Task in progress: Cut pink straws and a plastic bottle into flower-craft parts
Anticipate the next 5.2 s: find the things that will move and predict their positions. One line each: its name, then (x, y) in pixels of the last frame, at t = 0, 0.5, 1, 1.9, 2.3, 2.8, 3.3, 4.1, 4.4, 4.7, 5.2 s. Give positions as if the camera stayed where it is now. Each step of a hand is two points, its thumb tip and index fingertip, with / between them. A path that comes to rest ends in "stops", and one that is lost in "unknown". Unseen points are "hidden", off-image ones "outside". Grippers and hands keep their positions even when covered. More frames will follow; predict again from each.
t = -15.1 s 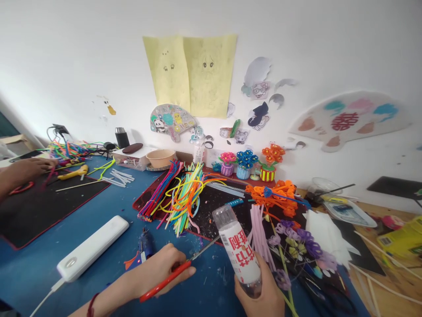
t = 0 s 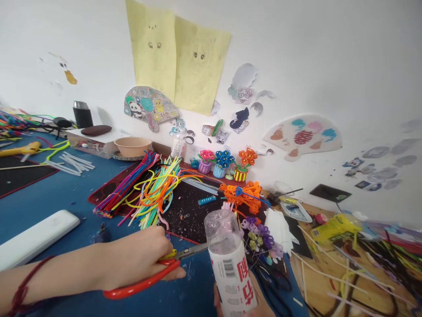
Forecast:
red-handled scissors: (165, 267) (171, 254) (167, 262) (161, 253) (155, 274) (152, 284) (152, 298) (163, 298) (166, 287) (166, 277) (159, 304)
clear plastic bottle with white label: hidden (226, 245) (232, 273) (228, 270) (228, 288) (243, 291) (249, 297) (246, 286) (240, 282) (241, 286) (242, 296)
left hand: (180, 270)/(152, 276) (184, 255)/(166, 263) (184, 274)/(168, 261) (178, 264)/(159, 250) (177, 286)/(152, 272) (173, 313)/(135, 295) outside outside (167, 305)/(165, 316) (177, 299)/(148, 290) outside/(136, 316)

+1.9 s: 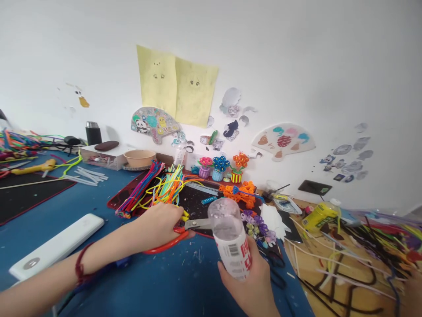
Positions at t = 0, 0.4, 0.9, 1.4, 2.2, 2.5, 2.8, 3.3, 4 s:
red-handled scissors: (181, 232) (179, 243) (180, 242) (183, 247) (188, 252) (188, 249) (187, 244) (186, 256) (186, 261)
clear plastic bottle with white label: (231, 240) (231, 248) (241, 247) (245, 251) (245, 252) (241, 250) (240, 250) (242, 257) (242, 262)
left hand: (194, 237)/(178, 231) (195, 248)/(177, 243) (196, 256)/(170, 250) (191, 265)/(174, 264) (194, 269)/(185, 270) (190, 259)/(190, 267) (196, 256)/(176, 252) (198, 266)/(171, 265) (190, 265)/(168, 268)
right hand: (222, 265)/(231, 242) (220, 268)/(231, 246) (230, 274)/(241, 245) (236, 277)/(244, 249) (236, 275)/(246, 245) (231, 271)/(243, 245) (230, 273)/(240, 253) (235, 281)/(245, 253) (234, 288)/(243, 260)

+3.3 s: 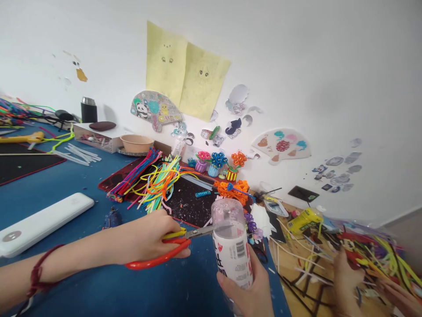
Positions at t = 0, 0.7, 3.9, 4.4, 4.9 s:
clear plastic bottle with white label: (231, 248) (230, 254) hidden hidden (236, 268)
left hand: (189, 252)/(163, 249) (181, 251)/(158, 252) (164, 237)/(154, 237) (172, 245)/(161, 241) (184, 260)/(164, 248)

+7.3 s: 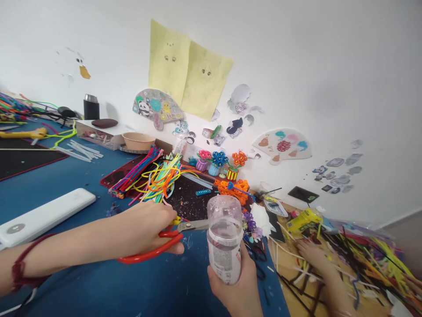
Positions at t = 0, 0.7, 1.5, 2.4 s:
red-handled scissors: (171, 234) (177, 235) (172, 237) (166, 251)
clear plastic bottle with white label: (225, 242) (235, 242) (223, 245) (233, 255)
left hand: (179, 245)/(163, 237) (186, 253)/(165, 250) (173, 242)/(164, 244) (205, 236)/(209, 208)
right hand: (215, 265)/(225, 242) (219, 266)/(231, 243) (215, 257)/(221, 238) (235, 279)/(225, 238)

